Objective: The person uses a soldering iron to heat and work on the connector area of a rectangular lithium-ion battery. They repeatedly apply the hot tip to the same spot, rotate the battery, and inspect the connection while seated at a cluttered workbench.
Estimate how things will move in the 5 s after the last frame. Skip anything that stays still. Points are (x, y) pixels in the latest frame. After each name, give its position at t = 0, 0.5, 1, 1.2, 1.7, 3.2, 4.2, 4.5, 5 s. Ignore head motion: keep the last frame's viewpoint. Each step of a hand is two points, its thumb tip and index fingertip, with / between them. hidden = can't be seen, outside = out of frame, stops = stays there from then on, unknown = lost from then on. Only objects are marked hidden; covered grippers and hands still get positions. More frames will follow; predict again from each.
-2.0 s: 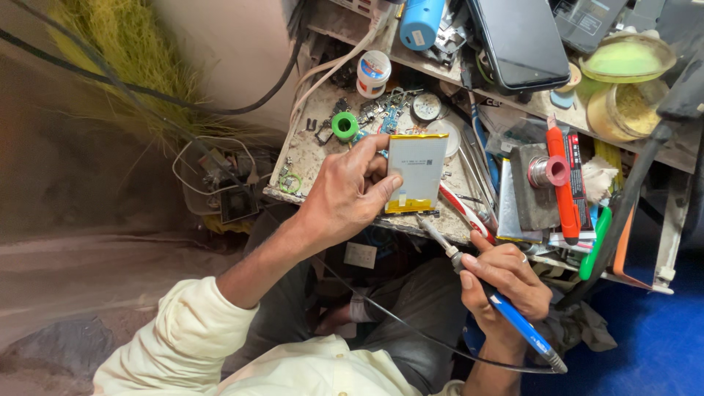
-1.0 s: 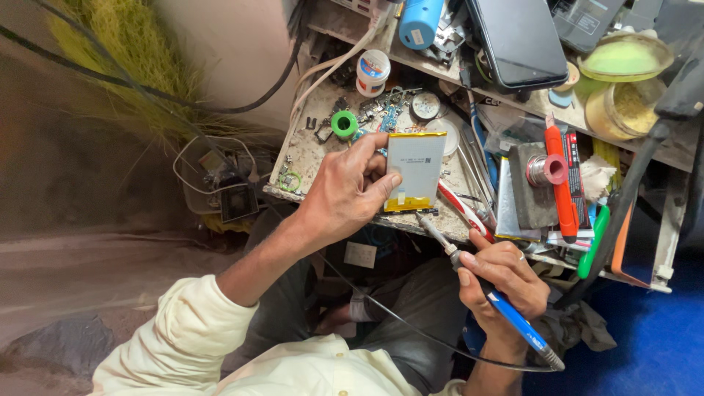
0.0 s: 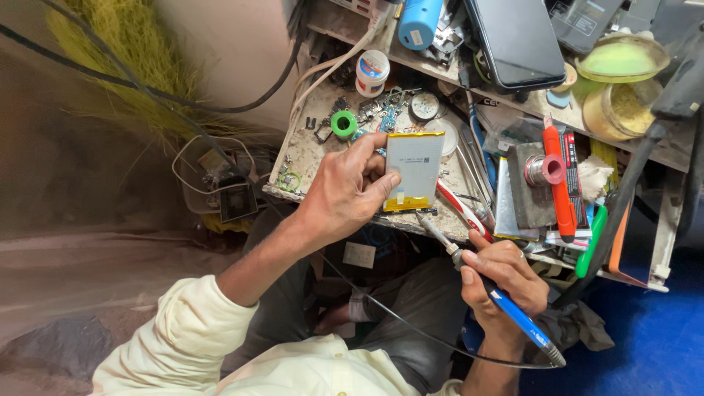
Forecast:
silver battery with yellow tape: (412, 172) (413, 172) (413, 172) (413, 172) (413, 172) (412, 172) (411, 170) (405, 152) (379, 186)
blue-handled soldering iron: (491, 290) (493, 289) (490, 289) (490, 288) (494, 288) (500, 293) (516, 303) (537, 303) (500, 285)
left hand: (394, 177)/(392, 145) (394, 176)/(393, 142) (394, 177)/(392, 144) (394, 178)/(392, 144) (394, 177)/(392, 145) (393, 178)/(391, 144) (392, 174)/(390, 140) (389, 159)/(387, 127) (358, 208)/(353, 175)
right hand: (466, 262)/(469, 254) (470, 264)/(472, 252) (465, 260)/(467, 250) (463, 261)/(467, 251) (470, 263)/(473, 251) (478, 270)/(481, 257) (502, 289)/(505, 272) (534, 309)/(538, 278) (480, 281)/(498, 253)

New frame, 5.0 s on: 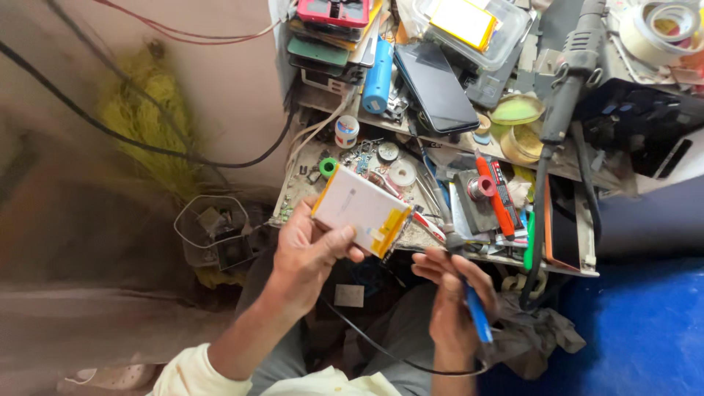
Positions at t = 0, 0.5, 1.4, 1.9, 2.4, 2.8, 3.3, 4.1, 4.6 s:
silver battery with yellow tape: (361, 211) (340, 267) (346, 304) (343, 317) (335, 307) (337, 319) (336, 329) (333, 334) (333, 354)
blue-handled soldering iron: (466, 280) (422, 275) (422, 281) (417, 283) (437, 283) (405, 284) (407, 289) (404, 291) (391, 306)
left hand: (346, 228)/(340, 205) (345, 289)/(342, 257) (339, 318)/(333, 300) (332, 309)/(332, 278) (321, 300)/(317, 274) (327, 312)/(320, 283) (327, 315)/(324, 283) (324, 311)/(327, 284) (319, 337)/(316, 294)
right hand: (450, 279)/(461, 256) (383, 285)/(417, 260) (383, 293)/(416, 264) (378, 306)/(410, 274) (400, 290)/(429, 269) (366, 307)/(396, 276) (368, 312)/(399, 279) (366, 315)/(397, 277) (360, 331)/(380, 296)

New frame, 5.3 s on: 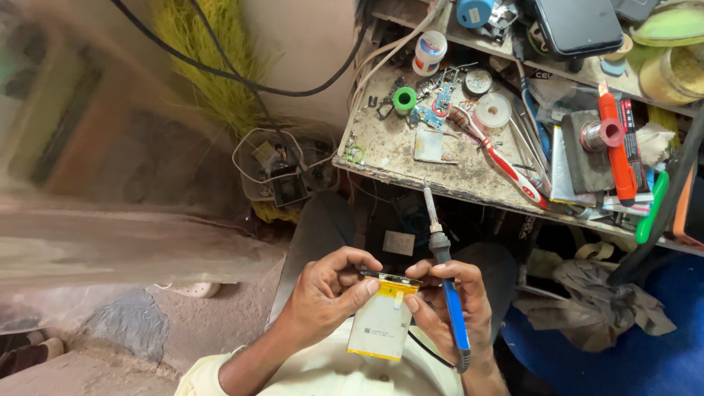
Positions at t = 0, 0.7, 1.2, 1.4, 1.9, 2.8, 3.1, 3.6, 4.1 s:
silver battery with yellow tape: (382, 319) (386, 334) (385, 348) (386, 353) (386, 361) (383, 372) (383, 374) (384, 375) (387, 380)
blue-handled soldering iron: (447, 279) (446, 294) (445, 312) (446, 315) (447, 324) (440, 337) (440, 339) (451, 338) (454, 347)
left hand: (373, 285)/(377, 270) (379, 306)/(382, 297) (378, 320)/(380, 316) (380, 326)/(382, 320) (380, 335)/(384, 329) (379, 342)/(384, 339) (380, 343)/(383, 340) (382, 352)/(385, 331) (381, 363)/(385, 349)
right hand: (411, 302)/(437, 269) (414, 315)/(435, 289) (412, 327)/(433, 303) (415, 336)/(435, 308) (414, 339)/(436, 315) (405, 353)/(427, 338) (405, 353)/(430, 341) (412, 357)/(442, 334) (416, 365)/(448, 351)

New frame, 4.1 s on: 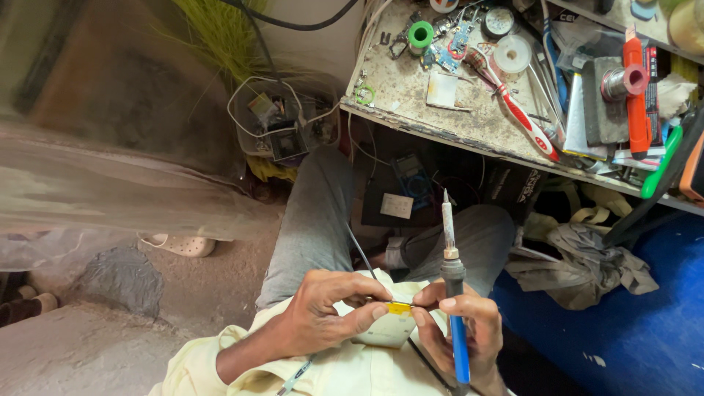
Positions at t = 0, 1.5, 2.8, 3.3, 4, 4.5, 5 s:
silver battery with yellow tape: (387, 324) (422, 245) (423, 235) (424, 239) (423, 244) (410, 234) (408, 236)
blue-handled soldering iron: (454, 295) (461, 286) (472, 233) (472, 233) (470, 241) stops
left hand: (382, 308)/(386, 296) (379, 265)/(387, 228) (378, 264)/(397, 227) (379, 268)/(396, 236) (384, 282)/(398, 239) (385, 244)/(390, 227) (384, 241)/(394, 218)
right hand: (415, 313)/(449, 297) (415, 274)/(450, 296) (412, 273)/(465, 226) (412, 276)/(466, 233) (411, 282)/(464, 236) (417, 242)/(463, 230) (422, 246)/(463, 232)

